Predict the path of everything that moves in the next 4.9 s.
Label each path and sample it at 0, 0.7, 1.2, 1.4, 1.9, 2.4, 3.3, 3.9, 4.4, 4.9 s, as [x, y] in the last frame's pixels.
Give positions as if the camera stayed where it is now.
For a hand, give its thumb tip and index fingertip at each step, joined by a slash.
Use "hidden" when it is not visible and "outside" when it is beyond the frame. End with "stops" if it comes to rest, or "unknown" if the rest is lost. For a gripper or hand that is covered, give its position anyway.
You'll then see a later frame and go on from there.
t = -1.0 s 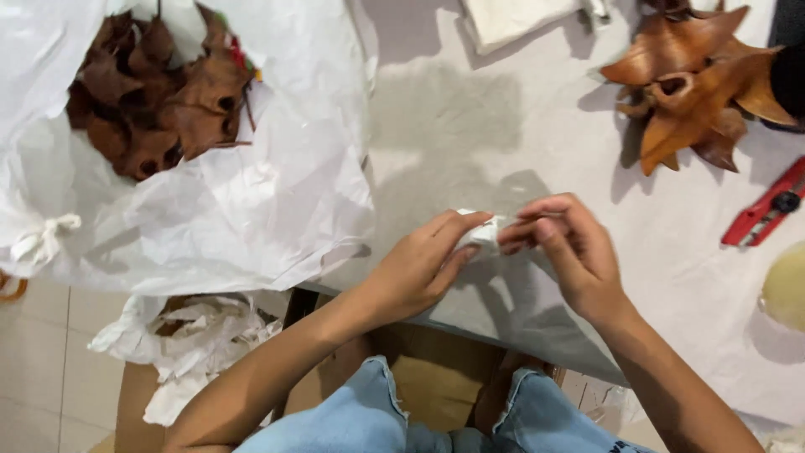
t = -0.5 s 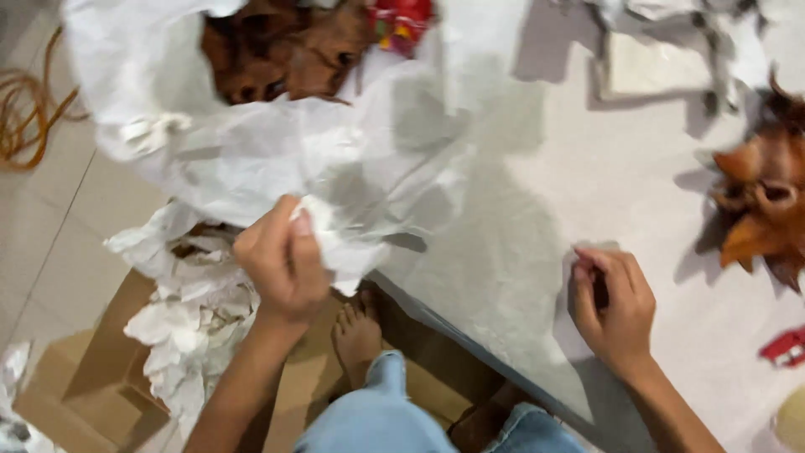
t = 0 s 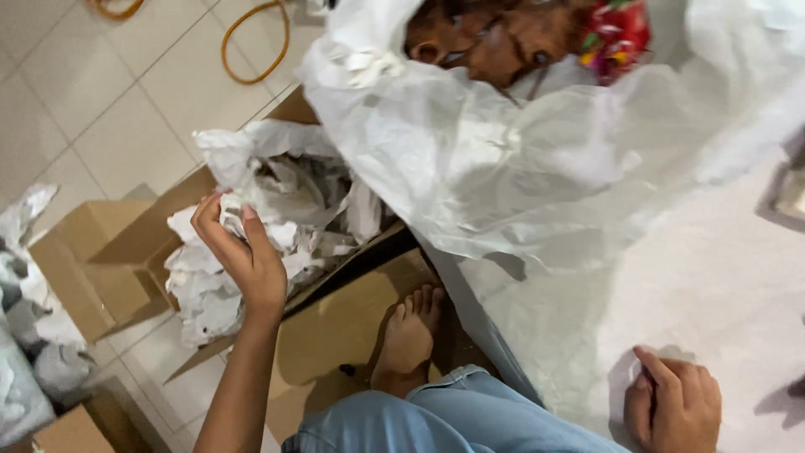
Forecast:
thin white wrapping paper sheet: hidden [365, 173] [314, 170] [238, 180] [670, 270] [740, 307] [698, 351] [706, 352] [716, 309] [725, 270]
torn cream paper with tape: hidden hidden [310, 221] [315, 220] [702, 351] [694, 367] outside outside [690, 364] [671, 66]
left hand: [243, 212]/[227, 197] [367, 205]/[372, 194] [282, 217]/[283, 205] [282, 258]/[255, 234] [715, 380]/[716, 382] [746, 436]/[786, 430] [687, 340]/[747, 304] [697, 337]/[752, 291] [628, 342]/[645, 335] [632, 363]/[674, 330]
right hand: [648, 375]/[641, 350] [695, 368]/[694, 342] [691, 364]/[687, 337] [699, 362]/[685, 340] outside/[765, 328] [790, 384]/outside outside outside outside [794, 343]/outside

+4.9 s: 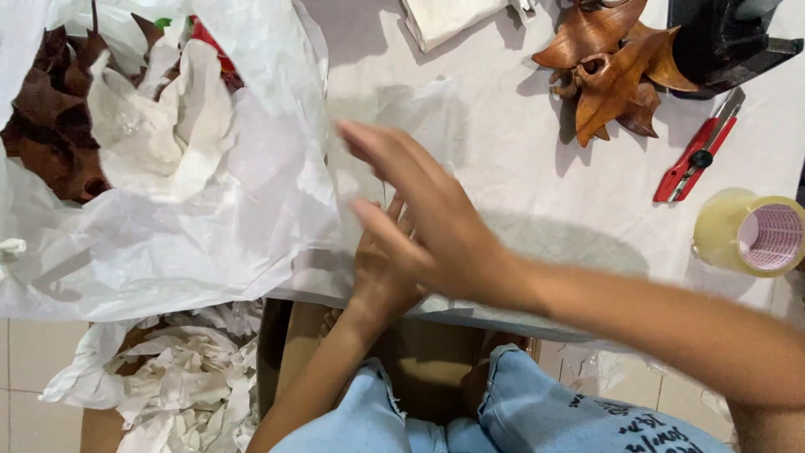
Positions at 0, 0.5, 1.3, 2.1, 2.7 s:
thin white wrapping paper sheet: [409, 164] [434, 172] [453, 177] stops
left hand: [441, 262]/[433, 221] [461, 279]/[434, 188] [464, 271]/[426, 172] [458, 257]/[433, 177] [446, 240]/[445, 196]
right hand: [350, 214]/[334, 136] [441, 223]/[433, 176] [574, 150]/[625, 65] [639, 123]/[613, 89] outside

